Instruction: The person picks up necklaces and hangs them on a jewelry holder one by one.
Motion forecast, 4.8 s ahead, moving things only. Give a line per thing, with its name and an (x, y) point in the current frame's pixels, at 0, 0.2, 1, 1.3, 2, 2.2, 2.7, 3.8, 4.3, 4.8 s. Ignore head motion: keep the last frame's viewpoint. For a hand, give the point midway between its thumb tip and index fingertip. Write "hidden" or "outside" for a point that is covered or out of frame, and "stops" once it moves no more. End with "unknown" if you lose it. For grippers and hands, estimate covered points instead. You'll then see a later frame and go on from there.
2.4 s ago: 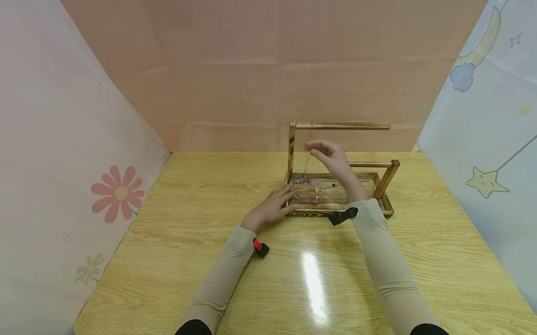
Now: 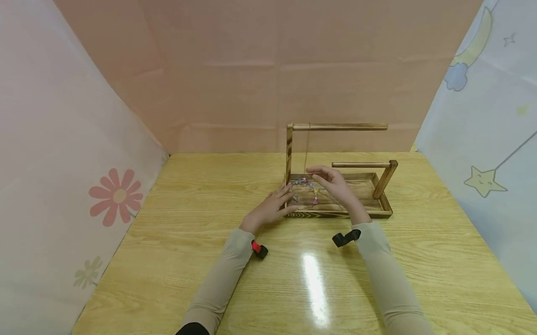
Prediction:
right hand: (315, 174) (317, 174) (327, 174) (330, 174) (336, 172) (339, 172) (345, 173) (349, 175) (349, 178) (349, 181)

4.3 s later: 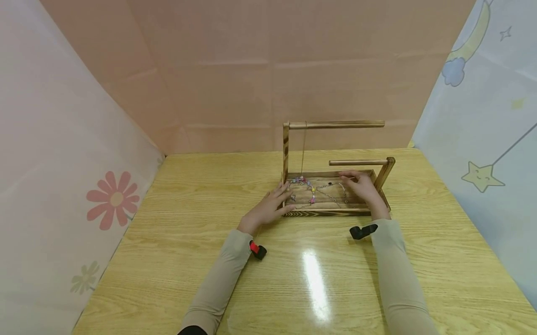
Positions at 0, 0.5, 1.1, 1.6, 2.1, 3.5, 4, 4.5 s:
right hand: (347, 176) (346, 179) (348, 181) (347, 183) (346, 187) (350, 192) (352, 188) (344, 182)

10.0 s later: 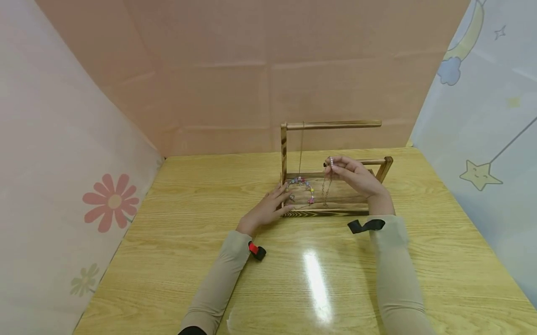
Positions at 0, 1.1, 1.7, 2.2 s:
thin chain necklace with white pearls and a black charm: (328, 173) (321, 162) (318, 157) (318, 152)
right hand: (336, 167) (328, 152) (324, 146) (323, 141)

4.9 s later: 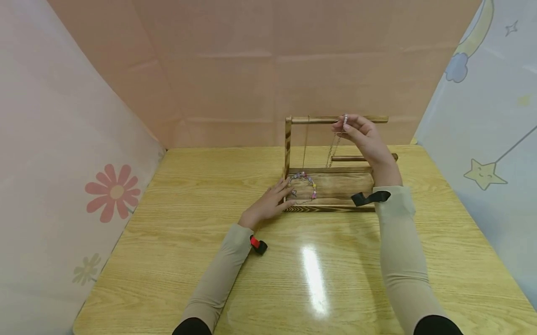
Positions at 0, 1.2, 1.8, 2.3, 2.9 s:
thin chain necklace with white pearls and a black charm: (339, 134) (349, 134) (351, 135) (355, 134) (361, 134)
right hand: (347, 123) (358, 123) (360, 124) (366, 122) (373, 122)

